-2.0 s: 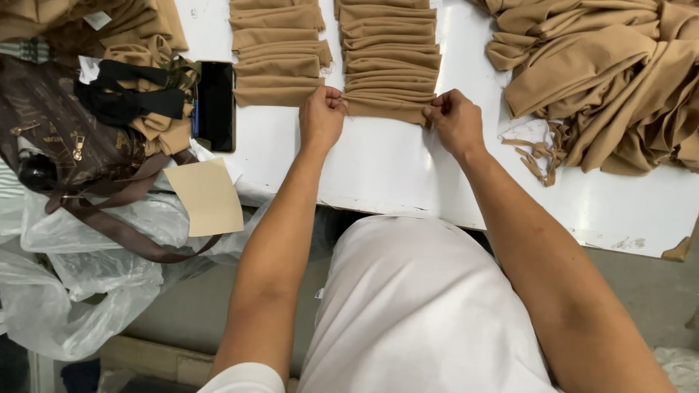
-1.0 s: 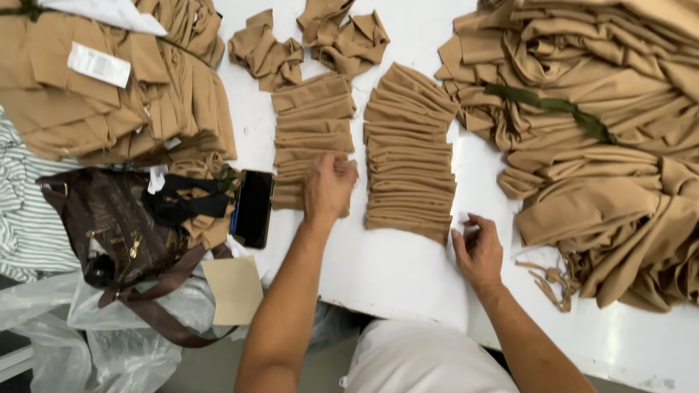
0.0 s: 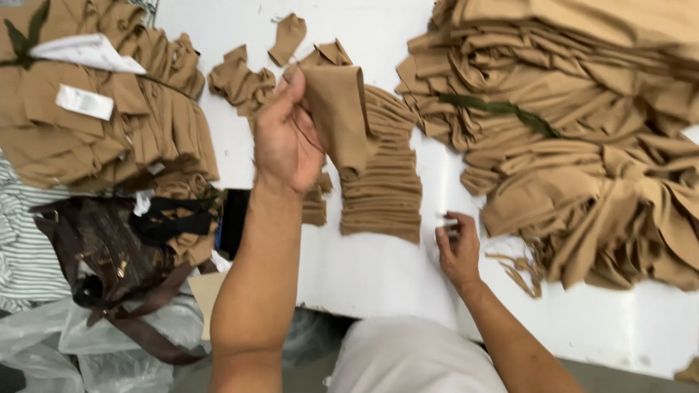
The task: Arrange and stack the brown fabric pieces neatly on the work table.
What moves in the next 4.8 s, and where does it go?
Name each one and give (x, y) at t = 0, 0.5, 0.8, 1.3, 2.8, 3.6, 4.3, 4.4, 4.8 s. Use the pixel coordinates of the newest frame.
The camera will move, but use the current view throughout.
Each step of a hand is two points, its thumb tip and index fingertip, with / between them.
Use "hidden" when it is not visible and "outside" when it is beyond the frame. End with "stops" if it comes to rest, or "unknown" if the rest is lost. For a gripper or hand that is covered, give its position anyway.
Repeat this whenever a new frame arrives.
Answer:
brown fabric cuff: (341, 115) (450, 276) (481, 317) (496, 345) (540, 344) (531, 356) (509, 335) (520, 341) (570, 379)
left hand: (297, 74)/(313, 74) (416, 216)/(426, 212) (455, 283)/(446, 245) (466, 341)/(478, 285) (463, 334)/(450, 342) (480, 367)/(480, 353) (425, 315)/(419, 314) (442, 322)/(437, 316) (512, 348)/(502, 329)
right hand: (440, 229)/(450, 215) (444, 308)/(447, 298) (516, 300)/(507, 295) (479, 338)/(484, 313) (628, 326)/(599, 341) (592, 302)/(584, 319) (577, 331)/(565, 322) (582, 333)/(572, 320) (614, 356)/(604, 335)

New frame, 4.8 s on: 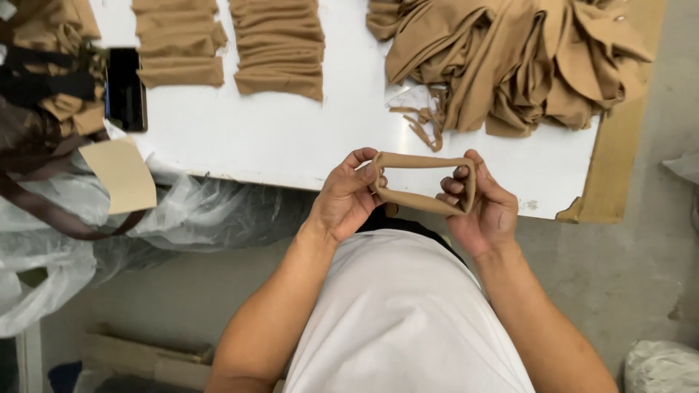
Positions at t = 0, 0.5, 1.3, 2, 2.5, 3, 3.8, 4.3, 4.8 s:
brown fabric cuff: (424, 186) (440, 181) (346, 149) (340, 143) (344, 149) (209, 113) (179, 76) stops
left hand: (376, 166)/(374, 155) (386, 189)/(396, 142) (307, 153)/(298, 130) (310, 137)/(299, 125) (305, 144)/(304, 135) (177, 113)/(175, 106) (213, 55)/(173, 25) (204, 20)/outside outside
right hand: (477, 172)/(470, 153) (493, 167)/(485, 140) (389, 169)/(409, 147) (373, 149)/(377, 138) (384, 158)/(392, 154) (241, 123)/(240, 106) (288, 134)/(275, 124) (301, 126)/(306, 105) (311, 136)/(317, 116)

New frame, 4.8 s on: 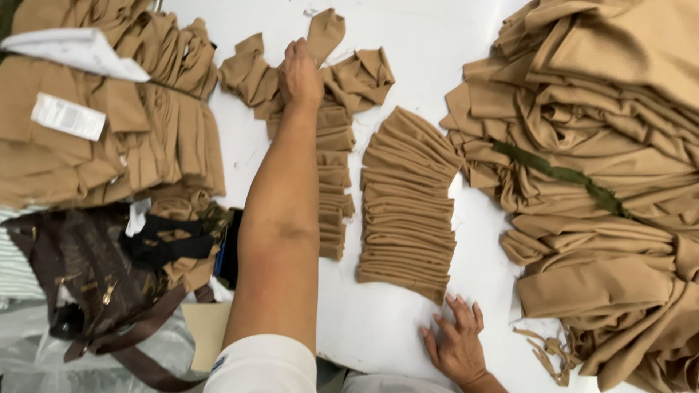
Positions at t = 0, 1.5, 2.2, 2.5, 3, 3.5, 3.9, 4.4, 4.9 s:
brown fabric cuff: (323, 36) outside outside outside outside outside outside outside outside
left hand: (307, 65)/(304, 43) outside/(515, 361) outside/(484, 378) outside outside outside outside outside outside
right hand: (425, 330)/(438, 318) outside outside outside outside outside outside outside outside

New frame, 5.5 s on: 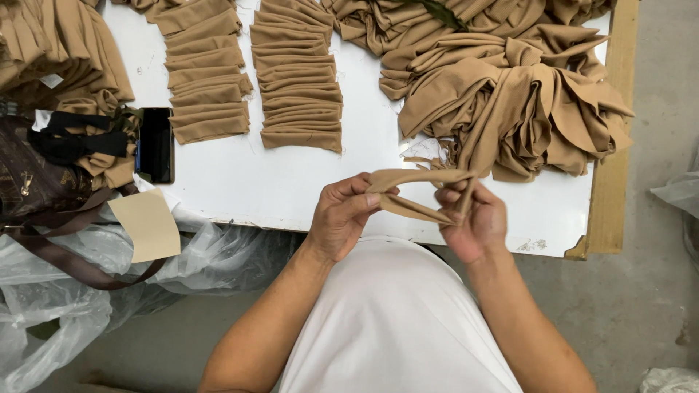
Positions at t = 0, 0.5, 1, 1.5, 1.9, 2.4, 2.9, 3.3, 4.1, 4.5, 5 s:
brown fabric cuff: (421, 191) (408, 185) (419, 172) (378, 165) (418, 172) (393, 181) (370, 194) (363, 193) (315, 189) (206, 150) (214, 133)
left hand: (378, 199)/(372, 205) (352, 181)/(350, 182) (348, 173)/(350, 173) (312, 145)/(309, 131) (362, 173)/(363, 161) (328, 162)/(337, 156) (331, 185)/(324, 179) (334, 187)/(330, 182) (283, 182)/(278, 182) (181, 151)/(175, 154) (189, 130)/(169, 124)
right hand: (469, 181)/(462, 182) (465, 178)/(459, 181) (491, 158)/(487, 151) (451, 184)/(441, 163) (474, 156)/(471, 135) (470, 173)/(460, 152) (406, 202)/(411, 191) (397, 196)/(402, 205) (353, 201)/(362, 195) (238, 149)/(245, 144) (267, 150)/(270, 142)

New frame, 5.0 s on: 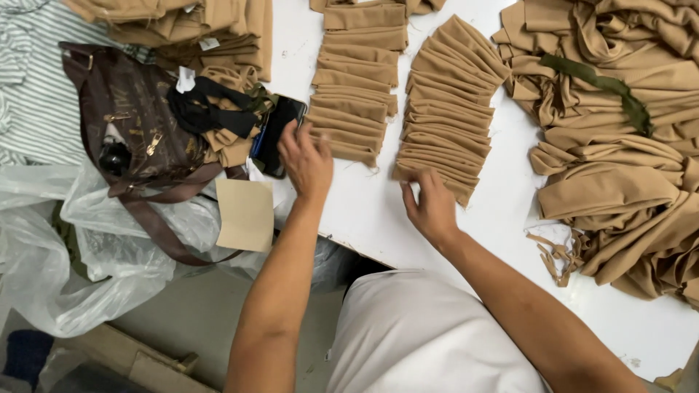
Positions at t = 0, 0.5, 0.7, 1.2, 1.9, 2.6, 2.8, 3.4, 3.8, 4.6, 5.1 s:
brown fabric cuff: hidden outside outside outside outside (545, 270) (559, 288) (503, 262) (522, 292) (561, 291) (543, 273)
left hand: (324, 137)/(310, 126) (375, 130)/(348, 103) (372, 72)/(357, 54) (435, 17)/outside outside (495, 225)/(498, 238) (526, 271)/(524, 248) (474, 266)/(489, 256) (510, 274)/(507, 282) (503, 240)/(517, 266) (531, 272)/(539, 267)
right hand: (403, 186)/(410, 180) (414, 246)/(425, 248) (417, 241)/(425, 243) (420, 240)/(429, 245) (422, 242)/(428, 246) (608, 291)/(604, 297) (589, 296)/(587, 276) (512, 283)/(509, 271) (546, 289)/(534, 289) (569, 315)/(581, 299) (591, 305)/(576, 284)

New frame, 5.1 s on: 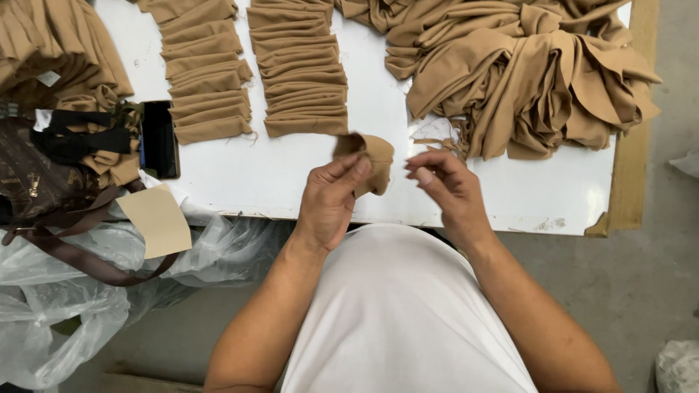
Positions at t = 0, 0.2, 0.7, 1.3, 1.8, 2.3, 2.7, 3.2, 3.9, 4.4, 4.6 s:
brown fabric cuff: (369, 160) (399, 176) (430, 182) (451, 175) (399, 178) (442, 193) (406, 197) (424, 177) (370, 196) (312, 143) (304, 137)
left hand: (362, 164)/(370, 157) (391, 172)/(398, 163) (383, 165)/(397, 159) (428, 211)/(436, 194) (333, 136)/(340, 141) (399, 212)/(396, 201) (345, 159)/(357, 163) (351, 184)/(360, 159) (332, 195)/(335, 187) (276, 148)/(272, 130) (270, 137)/(264, 116)
right hand: (419, 173)/(411, 160) (399, 163)/(393, 158) (480, 156)/(466, 169) (499, 161)/(491, 171) (460, 177)/(451, 196) (518, 151)/(515, 170) (449, 183)/(444, 193) (493, 165)/(484, 169) (405, 194)/(411, 195) (349, 146)/(355, 133) (337, 135)/(346, 122)

